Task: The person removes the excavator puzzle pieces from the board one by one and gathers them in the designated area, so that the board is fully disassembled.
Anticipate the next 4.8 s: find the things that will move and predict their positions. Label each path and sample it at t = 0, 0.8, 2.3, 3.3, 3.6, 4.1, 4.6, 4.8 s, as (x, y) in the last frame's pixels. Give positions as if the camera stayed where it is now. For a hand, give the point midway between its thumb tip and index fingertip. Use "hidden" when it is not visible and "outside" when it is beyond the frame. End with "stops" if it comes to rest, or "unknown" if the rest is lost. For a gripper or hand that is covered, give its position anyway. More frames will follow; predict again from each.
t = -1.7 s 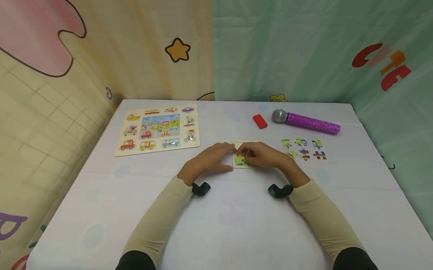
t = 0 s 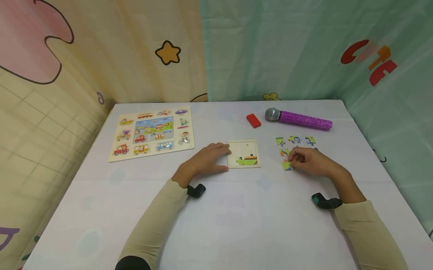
green edge puzzle piece: (243, 161) (243, 161) (242, 161) (243, 161) (244, 160) (253, 149) (303, 165) (303, 164)
right hand: (291, 164) (291, 164) (243, 161) (246, 162) (248, 160) (260, 149) (310, 163) (311, 164)

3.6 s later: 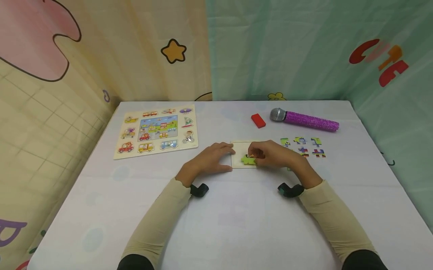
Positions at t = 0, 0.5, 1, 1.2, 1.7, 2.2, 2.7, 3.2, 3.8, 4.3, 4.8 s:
green edge puzzle piece: (248, 160) (257, 149) (308, 166) stops
green and red corner puzzle piece: (256, 160) (256, 160) (256, 160) (256, 160) (256, 160) (256, 160) (256, 160) (256, 160) (256, 160) (257, 160) (278, 150)
right hand: (252, 160) (265, 149) (315, 165) (316, 166) (315, 167) (315, 166) (283, 156) (253, 161) (254, 160) (256, 158) (279, 147)

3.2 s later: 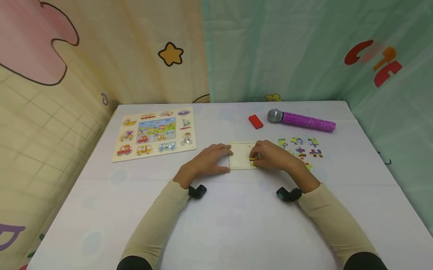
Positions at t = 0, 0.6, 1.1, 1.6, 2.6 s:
green and red corner puzzle piece: (254, 160) (254, 161) (255, 161) (276, 151) (321, 167)
right hand: (251, 162) (252, 161) (254, 159) (276, 147) (322, 163)

